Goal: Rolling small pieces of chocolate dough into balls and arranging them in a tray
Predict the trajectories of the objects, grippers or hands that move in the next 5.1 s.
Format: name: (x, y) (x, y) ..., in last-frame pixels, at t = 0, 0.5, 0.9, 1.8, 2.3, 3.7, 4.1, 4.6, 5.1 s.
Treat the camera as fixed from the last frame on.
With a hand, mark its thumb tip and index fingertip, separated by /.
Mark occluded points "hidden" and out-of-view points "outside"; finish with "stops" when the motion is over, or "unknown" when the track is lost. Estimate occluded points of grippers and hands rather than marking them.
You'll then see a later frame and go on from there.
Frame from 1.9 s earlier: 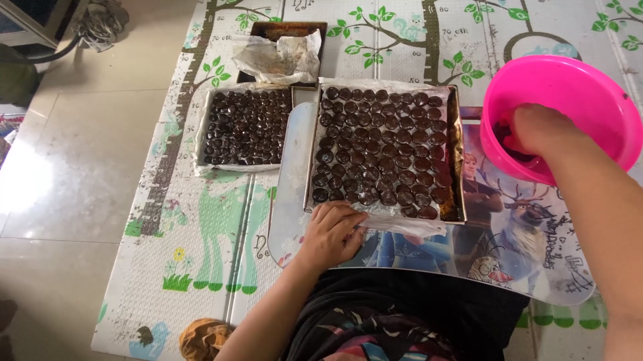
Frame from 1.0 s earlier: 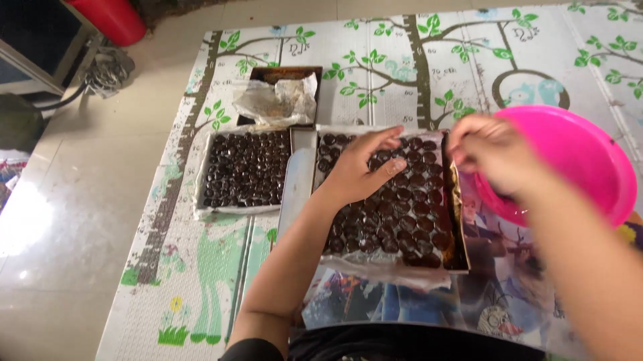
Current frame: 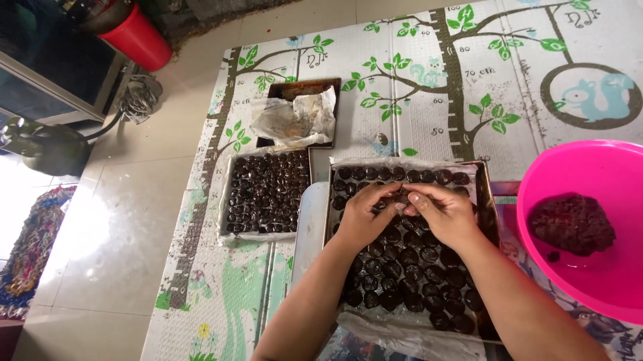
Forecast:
small piece of chocolate dough: (401, 198) (402, 198) (397, 197) (399, 200) (405, 197) hidden hidden (591, 195) (414, 212)
left hand: (400, 204)/(399, 182) (395, 205)/(397, 191) (388, 203)/(395, 185) (398, 206)/(395, 192) (394, 201)/(400, 190) (390, 202)/(388, 190) (389, 203)/(389, 193) (388, 204)/(390, 196) (381, 204)/(384, 184)
right hand: (414, 197)/(408, 189) (409, 207)/(409, 195) (406, 207)/(401, 196) (410, 206)/(404, 205) (412, 205)/(406, 207) (546, 214)/(545, 232) (547, 215)/(555, 233) (574, 211)/(569, 200) (423, 221)/(417, 201)

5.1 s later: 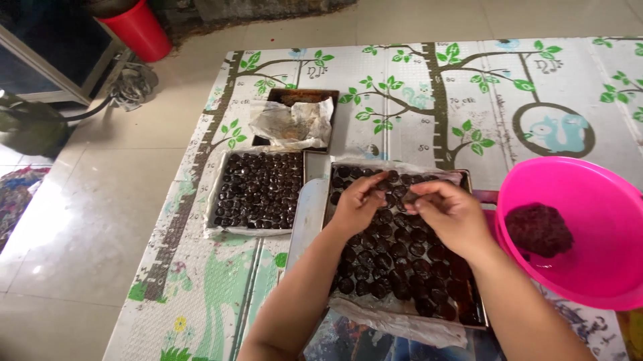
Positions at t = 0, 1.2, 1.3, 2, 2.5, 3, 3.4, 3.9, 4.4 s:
small piece of chocolate dough: (410, 198) (395, 200) stops
left hand: (379, 192)/(384, 175) (393, 203)/(393, 194) (392, 203)/(392, 194) (396, 208)/(396, 198) stops
right hand: (417, 206)/(413, 188) (403, 202)/(402, 193) (402, 203)/(401, 192) (401, 205)/(403, 202) (401, 206)/(402, 203) (402, 205)/(399, 199) (408, 202)/(409, 201) (402, 207)/(401, 206) (404, 202)/(401, 200)

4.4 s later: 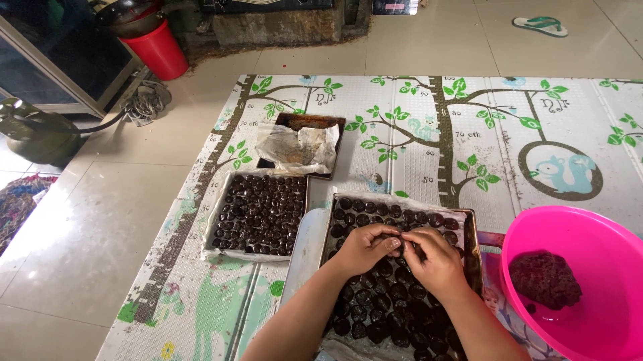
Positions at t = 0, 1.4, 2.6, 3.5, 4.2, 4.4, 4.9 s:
left hand: (395, 241)/(399, 233) (393, 240)/(398, 230) (393, 240)/(396, 240) (399, 252)/(399, 249) (399, 259)/(400, 256) (397, 254)/(395, 256) (395, 244)/(395, 242)
right hand: (407, 240)/(403, 237) (406, 246)/(409, 228) (394, 254)/(394, 229) (401, 255)/(401, 235) (400, 259)/(401, 240) (398, 260)/(397, 237) (396, 275)/(412, 224)

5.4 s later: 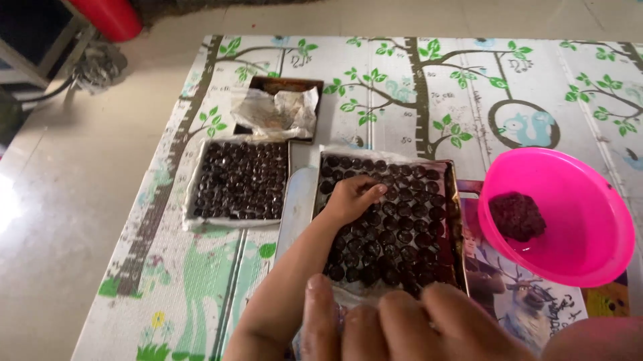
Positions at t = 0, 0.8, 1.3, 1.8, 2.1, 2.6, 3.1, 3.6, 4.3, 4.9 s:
left hand: (381, 190)/(379, 192) (385, 193)/(387, 192) (394, 200)/(397, 192) (384, 189)/(391, 183) (385, 193)/(389, 186) (390, 207)/(389, 192) (391, 204)/(392, 204) (386, 196)/(388, 201) (387, 201)/(387, 202) (390, 205)/(390, 198)
right hand: (352, 297)/(323, 280) (388, 210)/(389, 199) (401, 210)/(402, 206) (393, 208)/(388, 197) (390, 206)/(395, 193) (402, 200)/(402, 201) (403, 196)/(402, 194) (399, 202)/(400, 193) (391, 213)/(396, 195) (403, 205)/(403, 198)

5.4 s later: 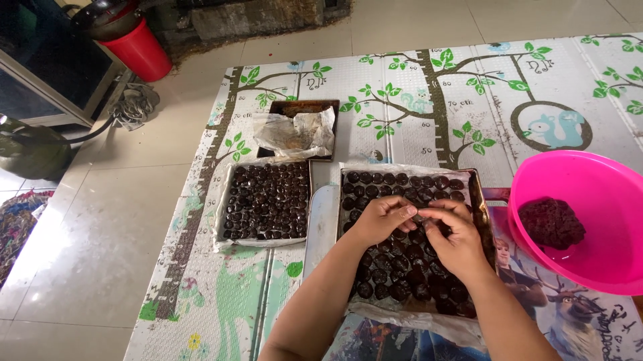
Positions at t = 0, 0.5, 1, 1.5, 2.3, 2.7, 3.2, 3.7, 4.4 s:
left hand: (412, 208)/(414, 213) (416, 219)/(415, 216) (415, 223)/(415, 217) (412, 222)/(412, 216) (403, 223)/(407, 219) (402, 224)/(407, 222) (401, 214)/(406, 210) (404, 219)/(407, 216) (405, 221)/(408, 219)
right hand: (428, 223)/(421, 212) (427, 224)/(428, 216) (426, 223)/(425, 212) (424, 222)/(423, 214) (416, 227)/(415, 222) (412, 227)/(412, 224) (419, 224)/(417, 219) stops

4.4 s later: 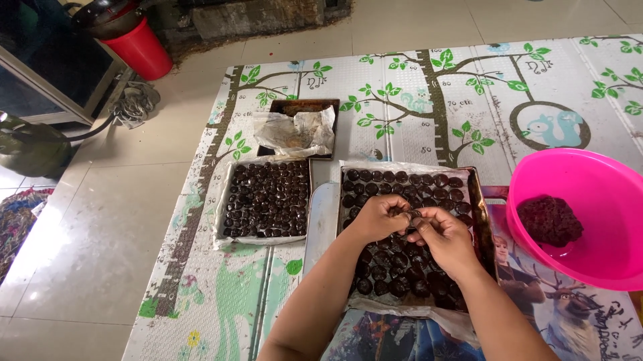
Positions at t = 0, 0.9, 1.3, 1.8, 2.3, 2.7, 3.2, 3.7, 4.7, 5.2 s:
left hand: (404, 220)/(407, 218) (402, 211)/(406, 207) (405, 213)/(410, 205) (414, 213)/(417, 198) (410, 214)/(408, 208) (413, 215)/(413, 206) (410, 210)/(412, 213) stops
right hand: (418, 223)/(415, 216) (427, 217)/(423, 211) (425, 217)/(424, 212) (413, 227)/(420, 206) (416, 225)/(415, 213) (417, 227)/(418, 204) (414, 224)/(420, 209) stops

